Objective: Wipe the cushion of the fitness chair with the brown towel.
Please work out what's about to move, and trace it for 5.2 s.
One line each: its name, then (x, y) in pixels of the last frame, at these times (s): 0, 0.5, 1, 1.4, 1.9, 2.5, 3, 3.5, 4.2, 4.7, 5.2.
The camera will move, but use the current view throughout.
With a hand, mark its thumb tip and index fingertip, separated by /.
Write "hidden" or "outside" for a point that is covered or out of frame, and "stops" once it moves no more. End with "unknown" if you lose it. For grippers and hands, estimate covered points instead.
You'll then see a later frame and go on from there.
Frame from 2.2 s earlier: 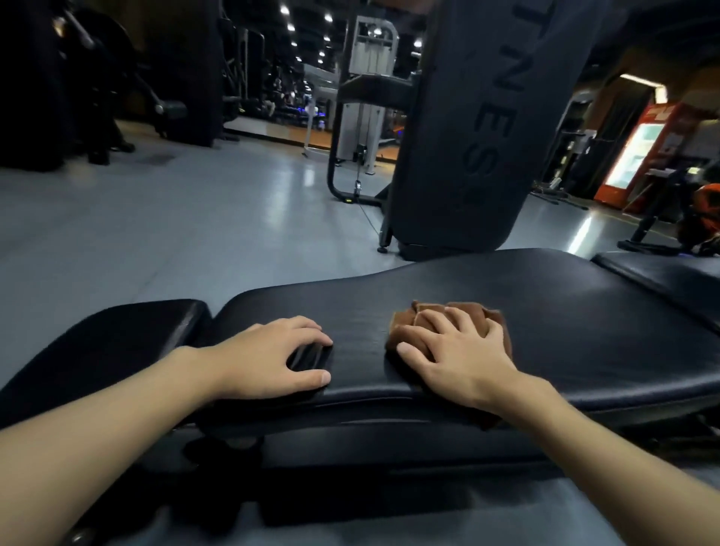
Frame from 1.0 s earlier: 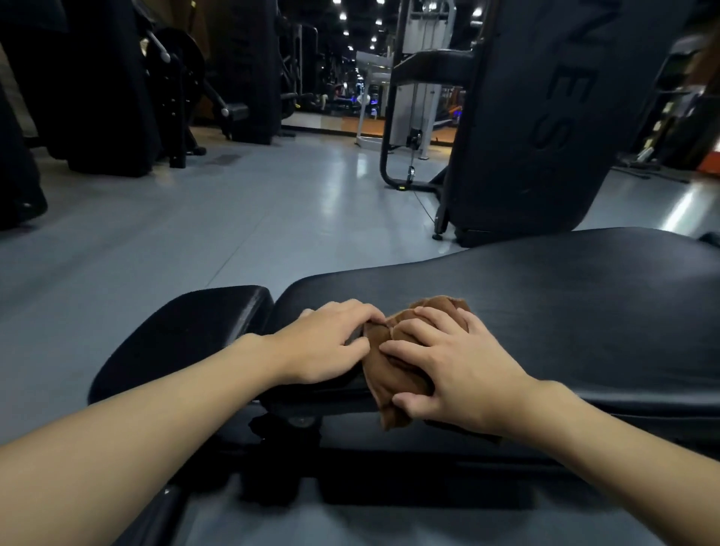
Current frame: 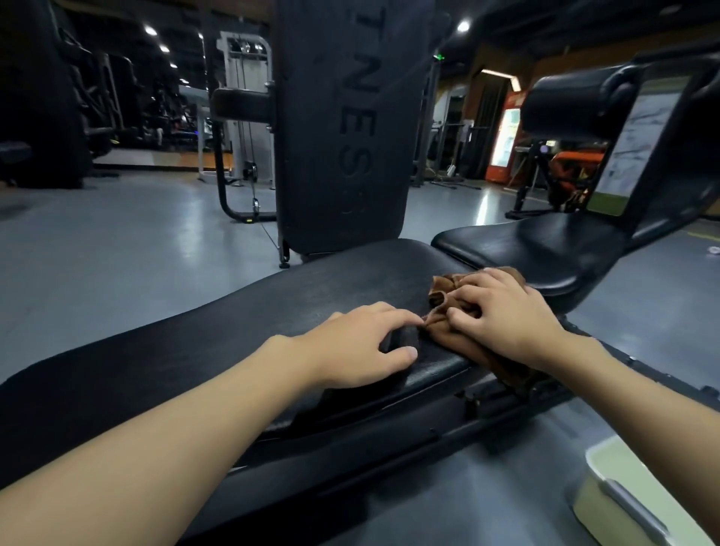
brown towel: (478, 319) (466, 328) (373, 379) (237, 407) outside outside (24, 471) (8, 504) (212, 426) (237, 415) (311, 406)
left hand: (414, 347)/(424, 322) (360, 358)/(378, 343) (246, 376)/(279, 360) (122, 407)/(168, 388) outside outside/(95, 429) outside/(72, 418) outside/(63, 452) (246, 460)/(264, 375) (242, 478)/(270, 386) (332, 444)/(357, 370)
right hand: (449, 307)/(444, 301) (446, 353)/(441, 331) (349, 432)/(336, 385) (186, 465)/(189, 409) outside (122, 360)/(135, 353) (140, 348)/(149, 351) (28, 400)/(55, 425) (306, 316)/(300, 307) (320, 305)/(319, 306) (413, 276)/(408, 275)

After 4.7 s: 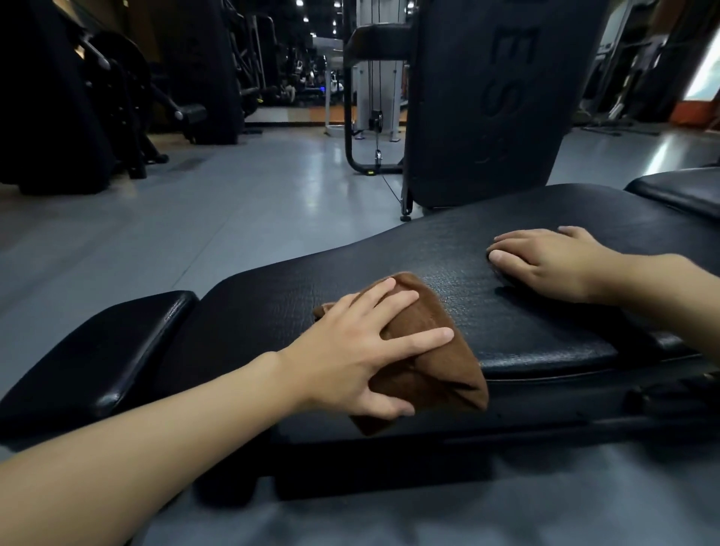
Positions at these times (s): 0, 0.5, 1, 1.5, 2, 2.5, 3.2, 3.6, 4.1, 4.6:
brown towel: (407, 347) (486, 354) (681, 323) outside (714, 266) (648, 227) (613, 215) (622, 214) (672, 230) (557, 196)
left hand: (410, 406)/(442, 325) (509, 398)/(546, 325) outside (693, 260)/(678, 208) (607, 223)/(598, 208) (564, 207)/(548, 205) (567, 228)/(545, 221) (577, 235)/(545, 222) (556, 232)/(526, 214) (527, 236)/(502, 216)
right hand: (493, 249)/(482, 252) (623, 224)/(602, 225) outside outside (680, 249)/(678, 199) (598, 220)/(593, 199) (579, 207)/(570, 190) (587, 212)/(579, 190) (633, 227)/(605, 205) (527, 187)/(524, 185)

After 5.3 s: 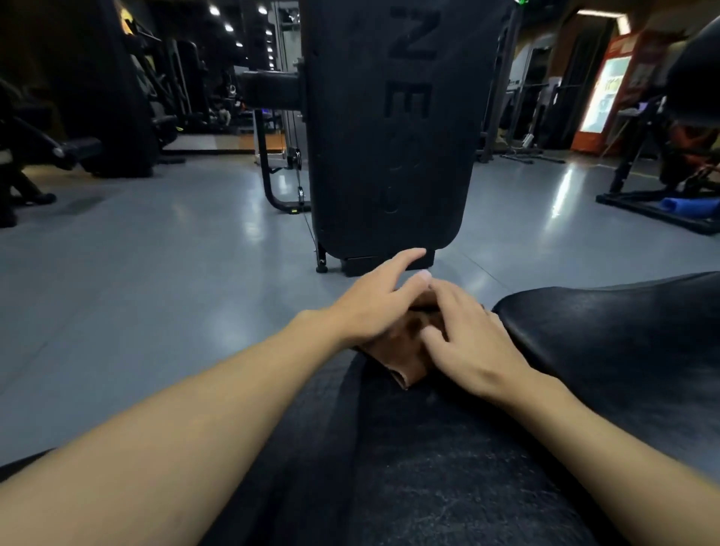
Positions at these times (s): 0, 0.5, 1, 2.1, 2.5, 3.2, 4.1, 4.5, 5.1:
brown towel: (407, 340) (401, 336) (400, 338) (332, 352) (233, 391) (186, 416) (123, 444) (108, 451) (64, 465)
left hand: (425, 279)/(423, 255) (437, 335)/(433, 296) (431, 325)/(433, 287) (357, 349)/(361, 302) (262, 383)/(273, 329) (207, 409)/(220, 351) (149, 438)/(169, 376) (123, 457)/(148, 398) (73, 461)/(114, 411)
right hand: (424, 321)/(414, 282) (433, 292)/(433, 261) (415, 304)/(418, 267) (427, 318)/(427, 307) (346, 352)/(361, 317) (319, 364)/(337, 334) (228, 384)/(243, 346) (178, 411)/(197, 377) (175, 413)/(199, 393)

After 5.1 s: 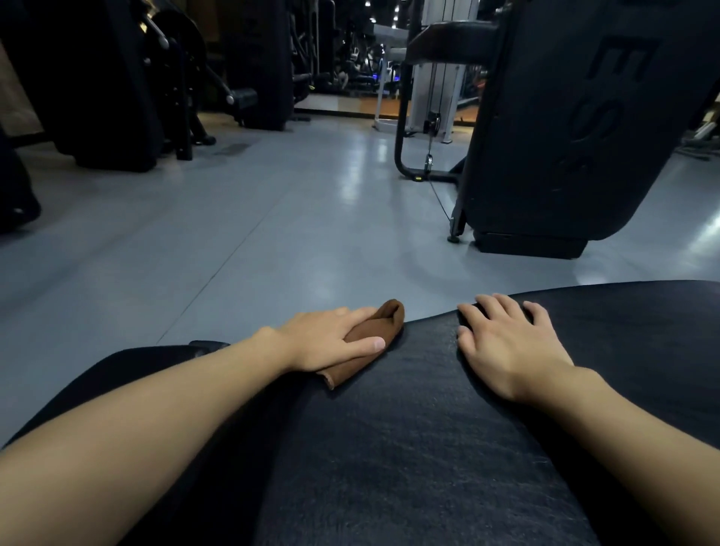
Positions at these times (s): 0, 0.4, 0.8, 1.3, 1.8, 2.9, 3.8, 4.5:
brown towel: (360, 342) (317, 345) (283, 343) (251, 366) (234, 401) (176, 398) (134, 372) (149, 367)
left hand: (384, 339)/(383, 312) (336, 337)/(327, 314) (297, 337)/(262, 323) (283, 356)/(239, 339) (254, 386)/(233, 360) (187, 381)/(186, 341) (52, 400)/(91, 356) (51, 422)/(72, 387)
right hand: (465, 323)/(464, 314) (348, 347)/(356, 306) (345, 349)/(350, 315) (319, 358)/(312, 329) (320, 358)/(313, 333) (250, 337)/(263, 316) (106, 375)/(133, 341) (109, 363)/(132, 340)

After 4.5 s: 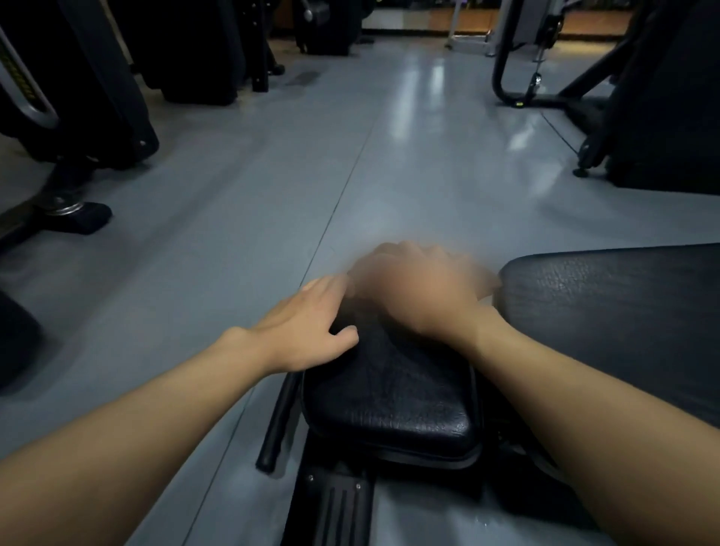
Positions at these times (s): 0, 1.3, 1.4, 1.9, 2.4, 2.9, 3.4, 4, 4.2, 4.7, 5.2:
brown towel: (411, 284) (395, 335) (385, 367) (384, 291) (358, 360) (380, 289) (406, 303) (437, 321) (374, 364) (444, 361) (441, 288)
left hand: (356, 329)/(351, 298) (324, 360)/(332, 299) (309, 350)/(324, 303) (299, 345)/(326, 296) (315, 422)/(323, 303) (319, 420)/(320, 295) (320, 420)/(317, 297) (322, 419)/(316, 294) (321, 420)/(317, 295) (348, 354)/(363, 310) (349, 360)/(369, 315)
right hand: (380, 277)/(380, 257) (349, 350)/(358, 304) (343, 392)/(350, 345) (341, 281)/(352, 273) (327, 394)/(334, 360) (344, 282)/(349, 269) (365, 299)/(361, 281) (395, 318)/(394, 295) (332, 385)/(335, 357) (408, 354)/(418, 321) (406, 285)/(417, 262)

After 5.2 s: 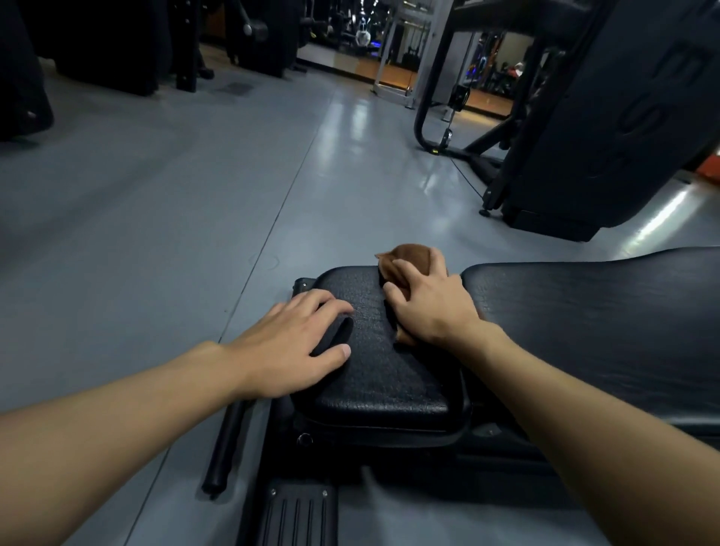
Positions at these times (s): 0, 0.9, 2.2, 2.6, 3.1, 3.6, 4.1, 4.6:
brown towel: (416, 287) (398, 279) (337, 287) (333, 297) (324, 317) (312, 348) (327, 313) (340, 381)
left hand: (351, 346)/(356, 309) (336, 402)/(345, 316) (328, 248)/(325, 227) (338, 292)/(324, 278) (351, 304)/(339, 270) (334, 313)/(324, 282) (340, 301)/(335, 273) (315, 417)/(344, 351)
right hand: (387, 283)/(392, 264) (360, 275)/(378, 270) (343, 278)/(343, 244) (388, 267)/(386, 243) (387, 270)/(386, 253) (384, 284)/(380, 261) (396, 273)/(386, 260) (410, 284)/(393, 277)

